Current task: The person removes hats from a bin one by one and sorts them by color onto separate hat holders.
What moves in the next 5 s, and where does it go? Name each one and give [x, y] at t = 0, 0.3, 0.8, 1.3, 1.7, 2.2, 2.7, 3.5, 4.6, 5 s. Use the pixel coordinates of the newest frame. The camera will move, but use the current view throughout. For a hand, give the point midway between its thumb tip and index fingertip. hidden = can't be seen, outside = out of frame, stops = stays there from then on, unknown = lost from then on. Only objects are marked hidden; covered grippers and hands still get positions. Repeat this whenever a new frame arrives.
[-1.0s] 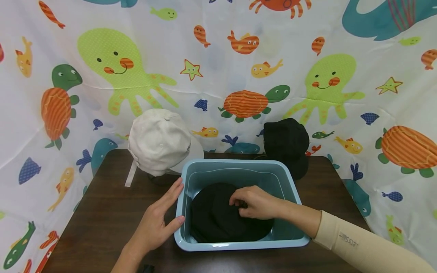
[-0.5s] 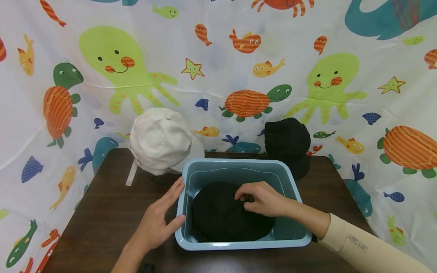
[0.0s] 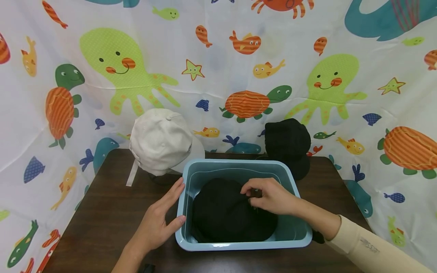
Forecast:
black cap with small gold logo: [232, 209] [233, 206] [236, 203] [239, 198] [245, 188] [254, 174] [268, 157] [294, 129] [303, 127] [299, 133]
right hand: [242, 198] [245, 193] [252, 187] [259, 178] [268, 170] [282, 158] [299, 143] [327, 113] [328, 109] [322, 117]

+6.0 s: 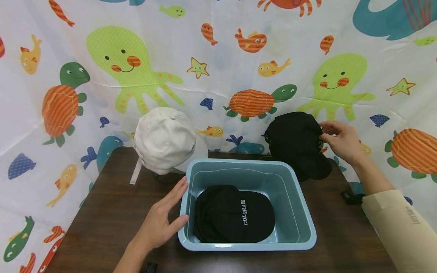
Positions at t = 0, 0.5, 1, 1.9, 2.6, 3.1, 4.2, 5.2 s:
right hand: [318, 130] [315, 135] [316, 136] [317, 135] [295, 149] [277, 160] [243, 184] [229, 203]

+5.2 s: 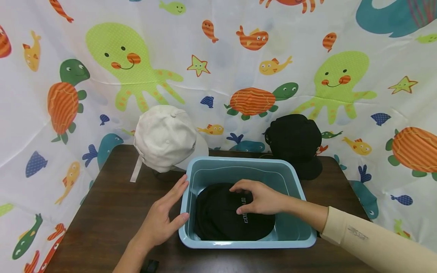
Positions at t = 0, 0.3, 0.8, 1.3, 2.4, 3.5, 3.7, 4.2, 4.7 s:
black cap with white COLORADO lettering: [234, 212] [234, 212] [233, 213] [233, 212] [234, 212] [237, 206] [239, 204] [246, 194] [259, 181]
right hand: [229, 202] [228, 206] [230, 210] [233, 211] [240, 206] [248, 195] [252, 192] [263, 182] [279, 168]

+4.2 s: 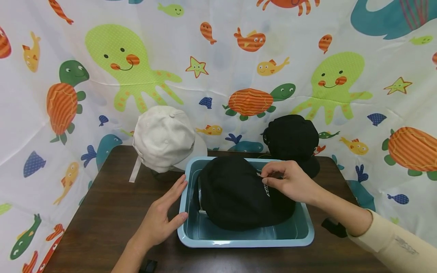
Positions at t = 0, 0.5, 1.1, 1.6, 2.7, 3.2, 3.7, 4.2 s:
black cap with white COLORADO lettering: [244, 193] [257, 180] [279, 155] [297, 135] [303, 130] [299, 133] [299, 137] [297, 138]
right hand: [261, 181] [276, 167] [304, 144] [324, 125] [326, 122] [320, 127] [319, 130] [318, 134]

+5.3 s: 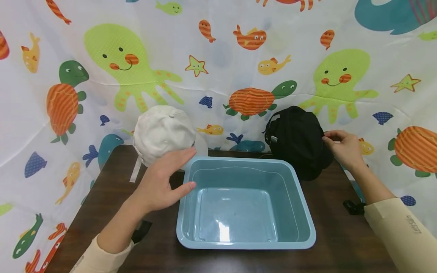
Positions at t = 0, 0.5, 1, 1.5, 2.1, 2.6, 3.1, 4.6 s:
left hand: [192, 169] [218, 143] [238, 120] [262, 108] [276, 116] [279, 122] [280, 124] [263, 133]

